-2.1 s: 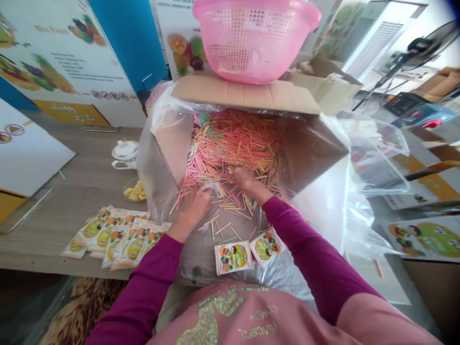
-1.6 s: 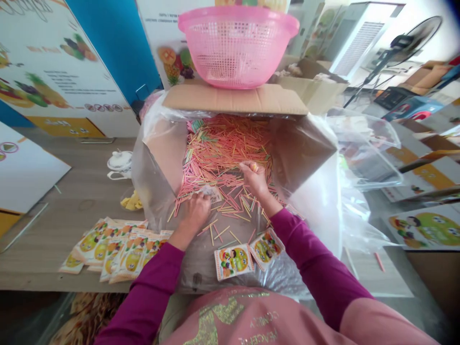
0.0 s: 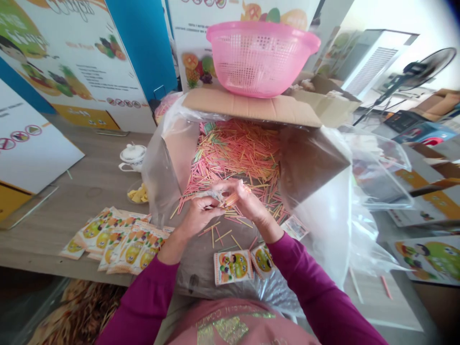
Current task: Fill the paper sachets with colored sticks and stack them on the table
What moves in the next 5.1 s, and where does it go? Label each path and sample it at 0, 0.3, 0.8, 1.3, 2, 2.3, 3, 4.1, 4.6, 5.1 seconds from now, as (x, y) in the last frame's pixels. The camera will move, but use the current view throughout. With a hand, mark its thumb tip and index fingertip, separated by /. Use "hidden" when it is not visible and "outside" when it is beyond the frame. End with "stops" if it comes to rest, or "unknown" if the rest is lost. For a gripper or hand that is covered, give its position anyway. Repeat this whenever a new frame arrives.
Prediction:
fruit-print paper sachet: (214, 203) (217, 205) (212, 204) (203, 206) (211, 211) (211, 212) (214, 226) (154, 242) stops
bunch of colored sticks: (231, 198) (239, 195) (246, 190) (237, 193) (228, 202) (224, 201) hidden hidden hidden hidden
bunch of colored sticks: hidden hidden hidden hidden hidden hidden hidden hidden (244, 174) (233, 182)
left hand: (225, 210)/(222, 211) (227, 211)/(227, 206) (211, 209)/(213, 213) (208, 207)/(201, 214) (224, 214)/(217, 216) (224, 215)/(217, 216) (220, 221)/(222, 225) (149, 244)/(158, 231) (208, 206)/(209, 206) (210, 207)/(213, 206)
right hand: (238, 180)/(211, 192) (246, 176)/(214, 189) (249, 171)/(224, 182) (227, 190)/(223, 188) (235, 182)/(206, 196) (221, 189)/(203, 203) (217, 217)/(217, 214) unknown

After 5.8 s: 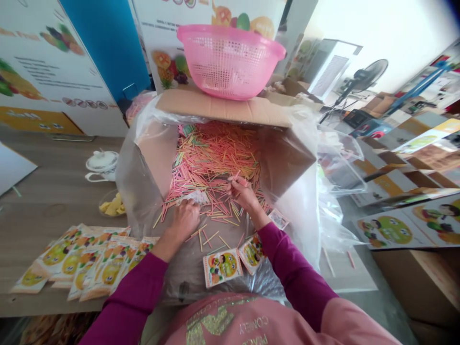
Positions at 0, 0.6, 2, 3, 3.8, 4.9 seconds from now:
fruit-print paper sachet: (194, 199) (194, 199) (194, 199) (194, 199) (202, 211) (194, 235)
bunch of colored sticks: (236, 181) (243, 181) (241, 185) (225, 195) (227, 198) hidden
left hand: (194, 210)/(197, 213) (197, 203)/(195, 208) (192, 208)/(191, 214) (187, 212)/(190, 216) (216, 215)/(206, 216) (191, 229)/(198, 233)
right hand: (229, 180)/(230, 181) (236, 170)/(234, 180) (231, 186)/(231, 191) (213, 194)/(211, 201) (230, 180)/(202, 196) (191, 223)/(186, 224)

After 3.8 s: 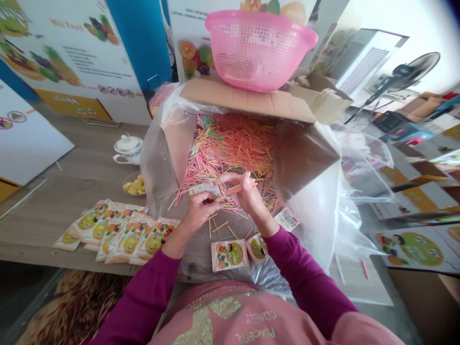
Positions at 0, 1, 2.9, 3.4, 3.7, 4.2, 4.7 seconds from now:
fruit-print paper sachet: (214, 199) (205, 220) (166, 226) stops
bunch of colored sticks: hidden hidden hidden (235, 177) (245, 173) (253, 173) (254, 172)
left hand: (227, 204)/(218, 204) (203, 213)/(208, 219) (205, 207)/(207, 208) (209, 201)/(211, 202) (208, 197)/(211, 194) (210, 197)/(211, 200) (206, 195)/(210, 196)
right hand: (245, 170)/(216, 184) (204, 209)/(199, 209) unknown

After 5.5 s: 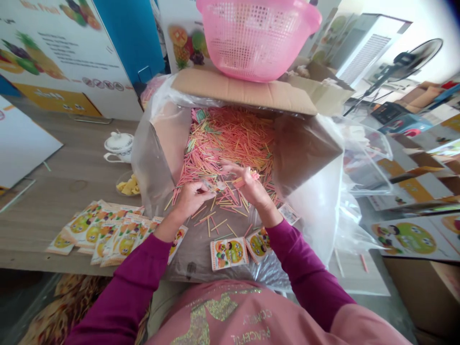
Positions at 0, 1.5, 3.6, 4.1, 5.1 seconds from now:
fruit-print paper sachet: (208, 189) (212, 199) (169, 249) stops
fruit-print paper sachet: hidden (200, 190) (200, 190) (200, 190) (195, 204)
bunch of colored sticks: hidden hidden (237, 167) (231, 176) (231, 190)
left hand: (214, 193)/(208, 197) (217, 198)/(214, 194) (197, 200)/(201, 199) (198, 197)/(199, 198) (194, 205)/(194, 211)
right hand: (241, 167)/(216, 169) (219, 193)/(217, 193) (227, 162)/(219, 169) (221, 170)/(218, 182) (235, 174)/(214, 184)

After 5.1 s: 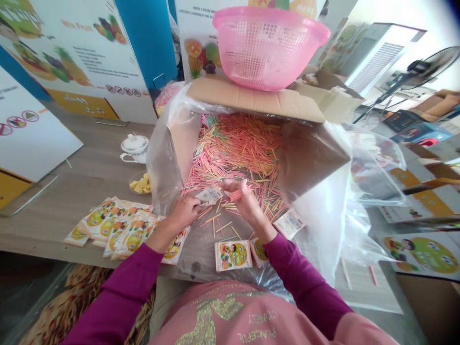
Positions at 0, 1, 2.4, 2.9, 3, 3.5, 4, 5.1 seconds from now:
fruit-print paper sachet: (202, 204) (214, 214) (174, 243) stops
bunch of colored sticks: hidden hidden hidden hidden hidden (253, 131) (252, 182) (247, 199)
left hand: (201, 206)/(201, 211) (213, 213)/(214, 213) (171, 217)/(178, 206) (172, 224)/(178, 217) (170, 226)/(177, 221) (179, 216)/(185, 217) (213, 200)/(214, 202) (208, 201)/(210, 201)
right hand: (243, 177)/(222, 186) (225, 214)/(214, 191) unknown

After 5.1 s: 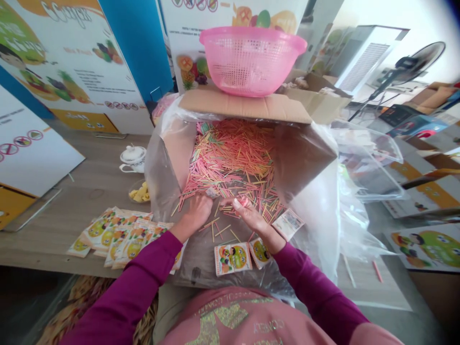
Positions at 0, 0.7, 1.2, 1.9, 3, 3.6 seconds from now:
fruit-print paper sachet: (208, 196) (208, 196) (207, 200) (210, 210) stops
bunch of colored sticks: (242, 201) (246, 201) (245, 201) (241, 196) (231, 201) hidden
left hand: (206, 206)/(208, 206) (206, 209)/(209, 202) (200, 201)/(204, 206) (213, 212)/(210, 215) (215, 215)/(215, 218) (218, 215)/(220, 214)
right hand: (233, 200)/(220, 208) (237, 195)/(224, 204) (237, 195)/(223, 206) (241, 186)/(213, 191) (231, 188)/(209, 192) (217, 205)/(218, 174)

